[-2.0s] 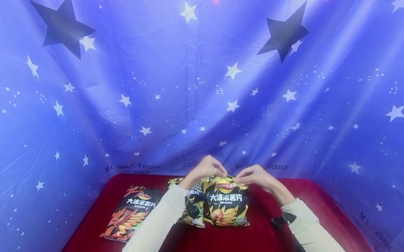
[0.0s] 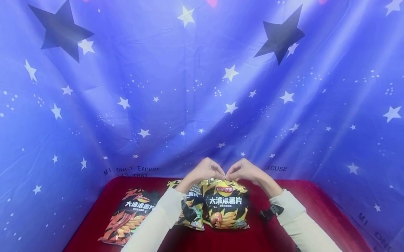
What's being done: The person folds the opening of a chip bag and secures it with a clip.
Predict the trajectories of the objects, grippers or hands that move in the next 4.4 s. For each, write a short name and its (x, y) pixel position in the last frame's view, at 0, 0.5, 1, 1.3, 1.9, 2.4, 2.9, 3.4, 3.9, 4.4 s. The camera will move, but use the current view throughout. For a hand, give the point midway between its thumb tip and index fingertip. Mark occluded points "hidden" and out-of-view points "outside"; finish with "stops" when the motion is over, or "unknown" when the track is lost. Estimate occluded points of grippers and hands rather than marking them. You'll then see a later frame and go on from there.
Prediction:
right hand: (232, 179) (232, 180) (233, 181) (234, 181) (236, 182) (237, 184) (240, 185) (242, 186) (245, 186) (246, 187)

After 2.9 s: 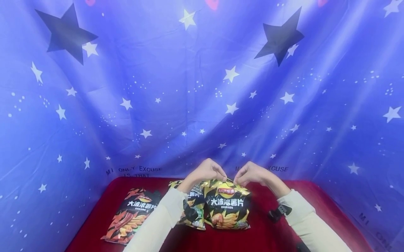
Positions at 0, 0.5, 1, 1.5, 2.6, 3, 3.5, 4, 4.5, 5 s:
right hand: (240, 185) (242, 185) (245, 186) (247, 186) (252, 188) (253, 189) (254, 189) (254, 190) (253, 188) (252, 186)

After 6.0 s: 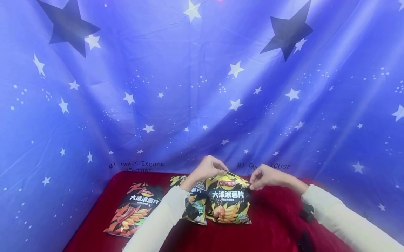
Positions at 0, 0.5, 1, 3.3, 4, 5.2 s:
black bag clip: (306, 242) (306, 242) (306, 242) (302, 242) (288, 237) (290, 239)
right hand: (257, 189) (276, 215) (292, 238) (302, 245) (291, 232) (292, 238)

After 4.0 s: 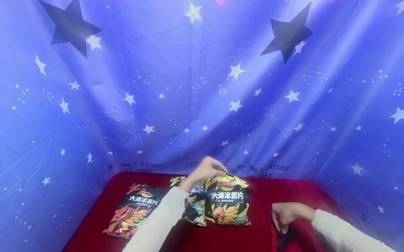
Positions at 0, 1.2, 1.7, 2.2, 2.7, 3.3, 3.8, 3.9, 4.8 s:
black bag clip: (288, 238) (289, 241) (285, 232) (272, 205) (263, 188) (261, 180) (252, 175) (250, 174) (240, 176)
right hand: (290, 233) (292, 239) (285, 227) (273, 201) (271, 184) (269, 176) (260, 170) (258, 170) (249, 172)

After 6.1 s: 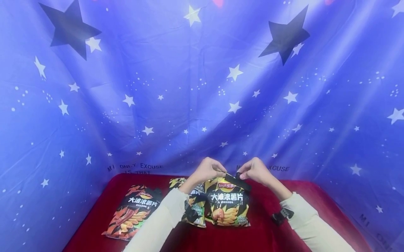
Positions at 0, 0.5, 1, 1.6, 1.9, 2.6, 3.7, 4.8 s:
left hand: (232, 175) (232, 175) (232, 175) (232, 175) (232, 175) (232, 175) (233, 177) (213, 173)
right hand: (245, 176) (244, 177) (244, 178) (244, 178) (244, 177) (243, 178) (243, 178) (248, 184)

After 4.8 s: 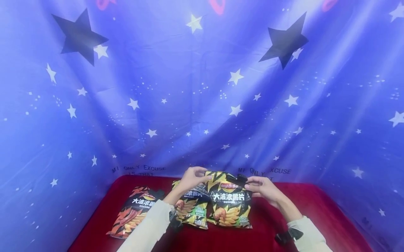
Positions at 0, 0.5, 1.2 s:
yellow and black chip bag: (230, 200) (237, 202) (243, 204)
black bag clip: (238, 180) (246, 178) (245, 181)
left hand: (215, 175) (221, 181) (225, 185)
right hand: (249, 186) (259, 186) (257, 188)

